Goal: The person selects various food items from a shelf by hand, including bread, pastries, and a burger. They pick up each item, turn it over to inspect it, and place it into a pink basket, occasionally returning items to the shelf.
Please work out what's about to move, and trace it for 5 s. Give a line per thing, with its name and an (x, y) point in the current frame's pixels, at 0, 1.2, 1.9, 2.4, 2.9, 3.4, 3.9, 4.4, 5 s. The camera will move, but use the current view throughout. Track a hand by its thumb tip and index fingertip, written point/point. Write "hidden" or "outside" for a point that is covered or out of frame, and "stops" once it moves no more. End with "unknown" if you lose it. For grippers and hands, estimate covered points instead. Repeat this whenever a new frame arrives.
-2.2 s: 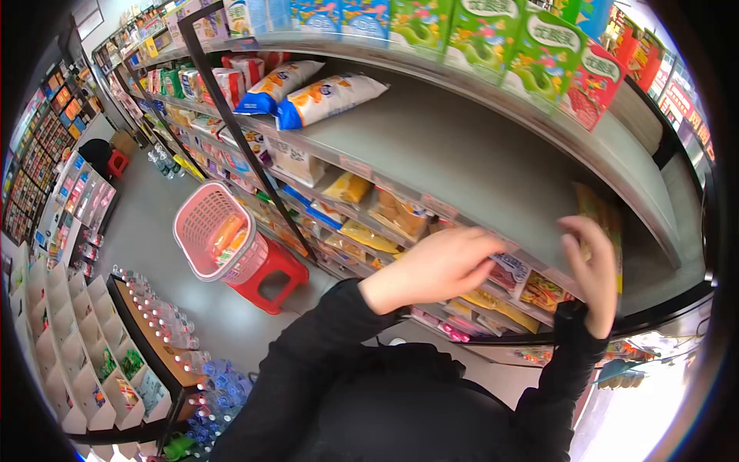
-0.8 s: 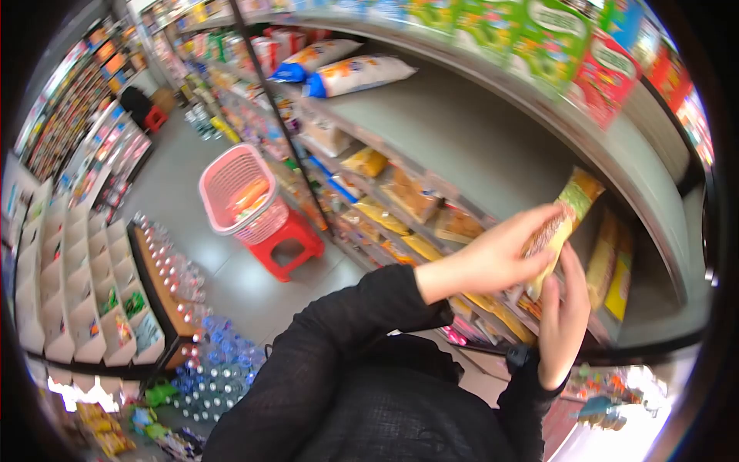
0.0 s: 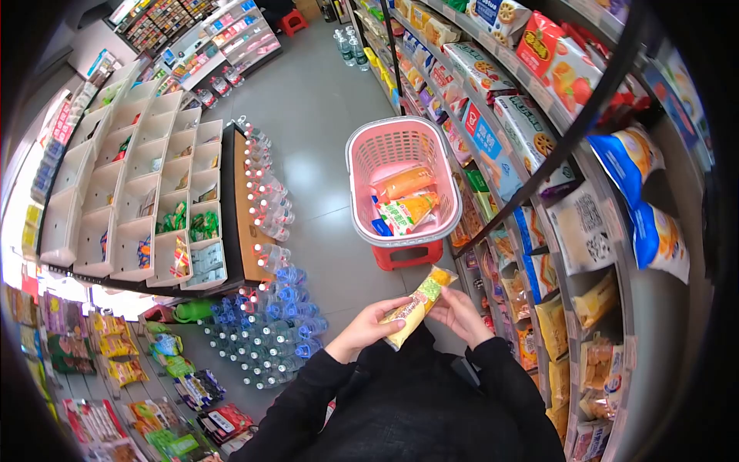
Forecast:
long bread in pale yellow and green wrapper: (418, 307) (405, 211) (406, 217) (421, 224) stops
left hand: (406, 324)/(411, 301) (381, 213)/(382, 207) (392, 221)/(392, 215) (402, 267)/(405, 246) (451, 329)/(461, 304) outside/(570, 451) unknown
right hand: (446, 287)/(434, 290) (436, 203)/(431, 199) (417, 207)/(418, 208) (447, 272)/(445, 257) (492, 357)/(497, 335) outside/(616, 456) unknown

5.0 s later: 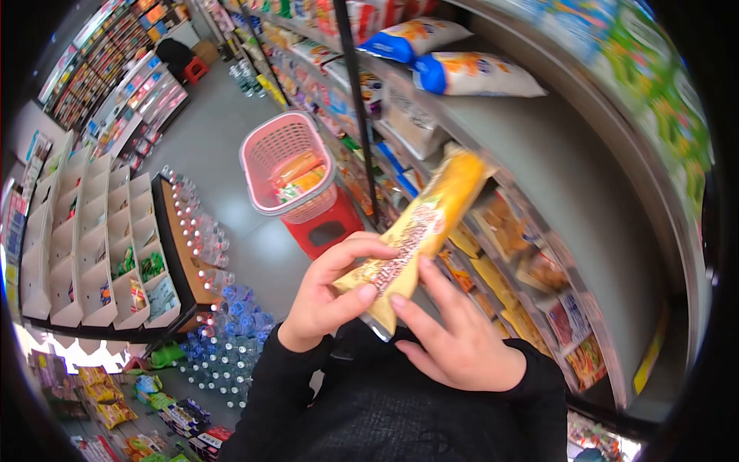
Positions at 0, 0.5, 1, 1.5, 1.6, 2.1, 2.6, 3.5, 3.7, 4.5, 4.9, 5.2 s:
long bread in cream wrapper: (416, 237) (272, 168) (305, 186) stops
long bread in bright yellow wrapper: (651, 352) (651, 352) (651, 352) (651, 352) (651, 352) (651, 352) (657, 341) (653, 337) (648, 328) (329, 217) (282, 176) (287, 170)
left hand: (376, 299)/(395, 252) (262, 179)/(267, 173) (292, 193)/(297, 188) (295, 175)/(293, 169) (305, 175)/(304, 168) (484, 309)/(499, 285) (649, 353)/(650, 345) (666, 339)/(650, 343) (665, 329)/(654, 336) (286, 220)/(311, 210) (253, 177)/(268, 173) (269, 178)/(277, 176)
right hand: (411, 340)/(396, 297) (272, 201)/(268, 175) (294, 200)/(292, 187) (333, 205)/(331, 198) (347, 207)/(345, 198) (545, 347)/(550, 319) (649, 357)/(663, 347) (650, 358)/(662, 346) (642, 366)/(660, 347) (398, 202)/(380, 192) (302, 165)/(308, 168) (303, 158)/(314, 155)

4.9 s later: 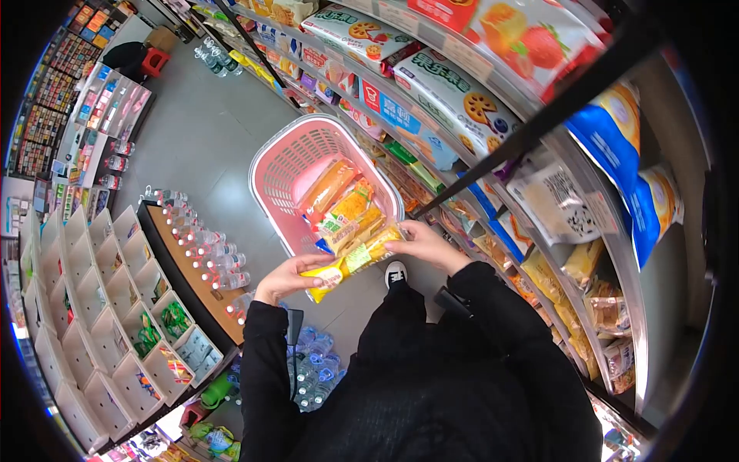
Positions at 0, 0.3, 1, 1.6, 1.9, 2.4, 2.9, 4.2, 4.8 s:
long bread in bright yellow wrapper: (356, 259) (340, 222) (361, 233) (353, 237) stops
white printed toast packet: (554, 203) (554, 203) (554, 203) (551, 203) (556, 207) (481, 290) (327, 197) (303, 183) (303, 183)
left hand: (319, 280)/(332, 259) (320, 244)/(326, 232) (348, 246)/(344, 229) (536, 202)/(535, 167) (543, 194)/(534, 191) (455, 291)/(452, 289) (299, 198)/(298, 197) (467, 263)/(471, 250) (596, 261)/(599, 242)
right hand: (386, 246)/(386, 235) (362, 206)/(371, 192) (440, 288)/(436, 275) (578, 255)/(591, 237) (583, 256)/(581, 255) (514, 321)/(507, 313) (352, 209)/(353, 212) (521, 283)/(524, 268) (583, 277)/(598, 262)

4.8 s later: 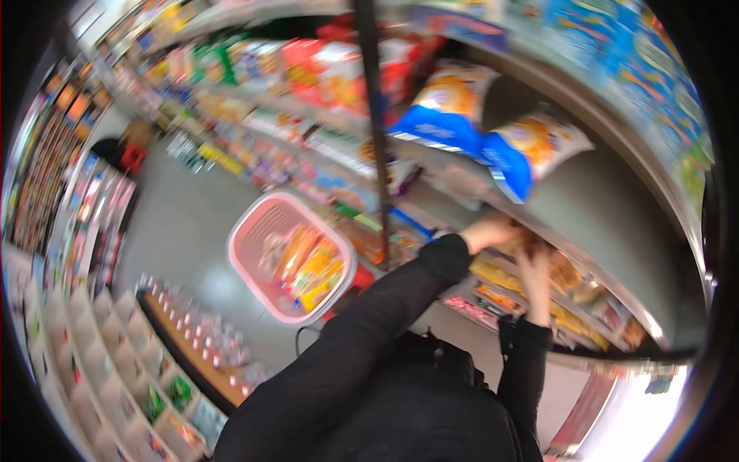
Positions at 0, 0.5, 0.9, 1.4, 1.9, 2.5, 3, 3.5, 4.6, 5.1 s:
small yellow cake in clear wrapper: (512, 240) (409, 289) (316, 280) (314, 257) stops
cream packet of small round pastries: (563, 274) (563, 274) (563, 274) (563, 274) (563, 274) (563, 274) (566, 280) (447, 283) (287, 228) (282, 226)
left hand: (523, 229)/(523, 214) (391, 286)/(402, 266) (303, 281)/(307, 274) (306, 260)/(306, 250) (297, 266)/(300, 261) (463, 288)/(470, 273) (555, 266)/(548, 262) (420, 291)/(415, 293) (277, 246)/(278, 245) (332, 280)/(331, 268)
right hand: (518, 249)/(530, 231) (418, 329)/(418, 295) (318, 279)/(320, 286) (307, 265)/(309, 267) (328, 285)/(327, 280) (561, 299)/(577, 291) (583, 293)/(585, 291) (478, 310)/(478, 303) (291, 237)/(296, 220) (374, 293)/(369, 281)

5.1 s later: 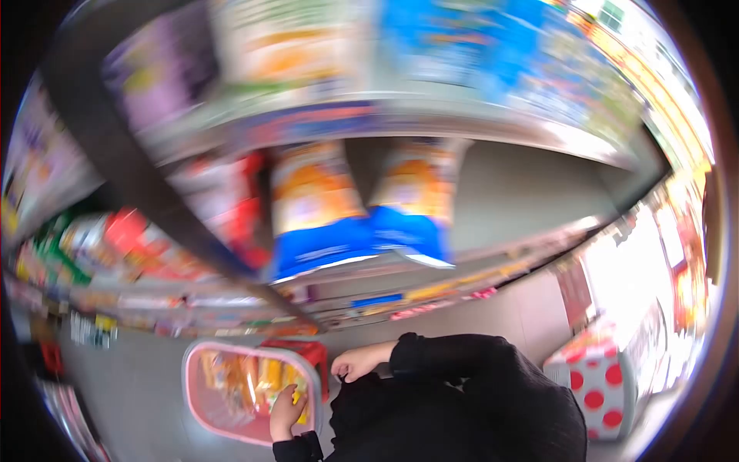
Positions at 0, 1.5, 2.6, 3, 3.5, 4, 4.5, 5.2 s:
cream packet of small round pastries: hidden (385, 357) (219, 400) (224, 403) stops
blueberry bread packet: (549, 238) (549, 238) (549, 238) (549, 238) (549, 238) (552, 239) (494, 301) (250, 396)
left hand: (305, 395)/(294, 385) (371, 383)/(373, 375) (239, 411)/(228, 413) (274, 406)/(265, 397) (519, 301)/(515, 285) (544, 235)/(536, 228) (479, 320)/(461, 301) (252, 410)/(255, 404)
right hand: (348, 382)/(335, 375) (425, 349)/(418, 343) (239, 399)/(224, 390) (325, 395)/(313, 392) (545, 272)/(541, 258) (559, 231)/(561, 226) (520, 310)/(511, 289) (259, 391)/(254, 381)

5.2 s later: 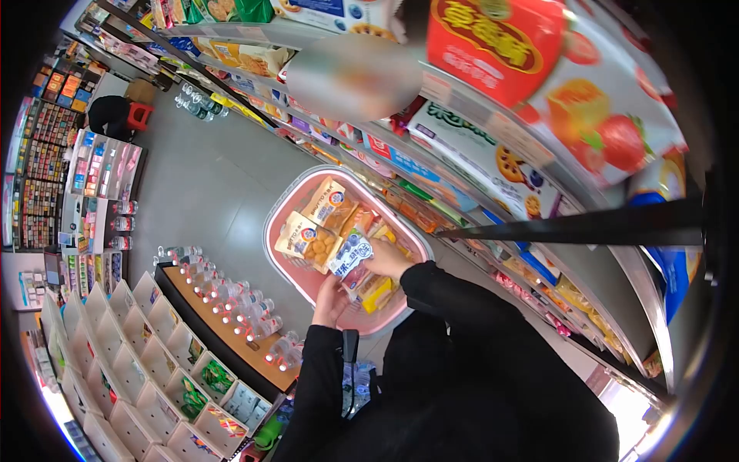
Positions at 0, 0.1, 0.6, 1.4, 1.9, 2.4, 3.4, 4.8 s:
blueberry bread packet: (353, 261) (353, 255) (375, 242) hidden hidden hidden (365, 239) (365, 239)
orange burger packet: (654, 370) (654, 370) (654, 370) (654, 370) (654, 370) (649, 367) (582, 381) (402, 301)
left hand: (339, 274)/(346, 269) (338, 263)/(345, 261) (356, 283)/(364, 276) unknown
right hand: (365, 261)/(366, 246) (361, 251)/(365, 237) (397, 297)/(389, 276) (602, 428)/(612, 414) (634, 383)/(642, 374) (660, 359)/(665, 356) (590, 403)/(604, 378) (490, 355)/(485, 335)

